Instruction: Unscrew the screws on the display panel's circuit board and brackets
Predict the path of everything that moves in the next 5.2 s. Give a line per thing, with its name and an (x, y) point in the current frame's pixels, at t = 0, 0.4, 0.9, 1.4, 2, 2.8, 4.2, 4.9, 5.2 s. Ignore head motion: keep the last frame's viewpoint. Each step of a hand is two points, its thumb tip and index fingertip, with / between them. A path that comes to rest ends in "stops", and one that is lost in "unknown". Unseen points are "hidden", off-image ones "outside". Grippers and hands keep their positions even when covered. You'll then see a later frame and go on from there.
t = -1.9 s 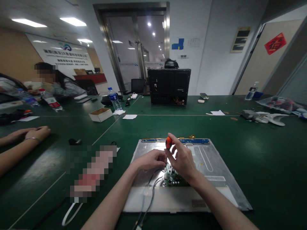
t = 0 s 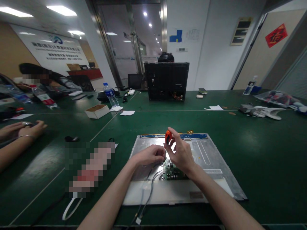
left hand: (163, 161)/(162, 160) (163, 161)/(161, 161) (163, 162)/(162, 161) (163, 162)/(163, 160) (163, 161)/(162, 160) (162, 162)/(162, 161) (155, 148)/(158, 149) (157, 150)/(155, 154) (155, 155)/(157, 158)
right hand: (167, 143)/(167, 128) (166, 144)/(167, 128) (165, 144)/(167, 128) (169, 142)/(172, 126) (168, 144)/(169, 129) (167, 143)/(170, 128) (168, 142)/(171, 128) (170, 140)/(174, 126) (168, 142)/(170, 127)

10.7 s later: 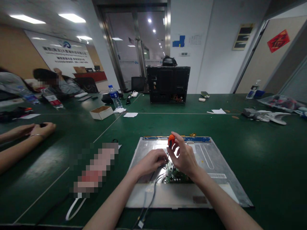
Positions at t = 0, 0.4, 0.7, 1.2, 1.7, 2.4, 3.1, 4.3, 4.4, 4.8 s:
orange-handled screwdriver: (171, 143) (170, 143) (170, 143) (170, 142) (171, 143) (176, 140) (180, 147) (178, 150) stops
left hand: (164, 163)/(169, 164) (164, 163)/(168, 164) (164, 163)/(168, 164) (165, 163)/(168, 164) (163, 163)/(167, 163) (157, 158)/(159, 161) (162, 177)/(165, 181) (163, 179)/(168, 184) stops
right hand: (169, 148)/(170, 133) (168, 148)/(171, 133) (170, 148)/(170, 132) (170, 149)/(171, 132) (169, 148)/(171, 133) (174, 144)/(178, 130) (177, 149)/(183, 136) (176, 151)/(181, 138) stops

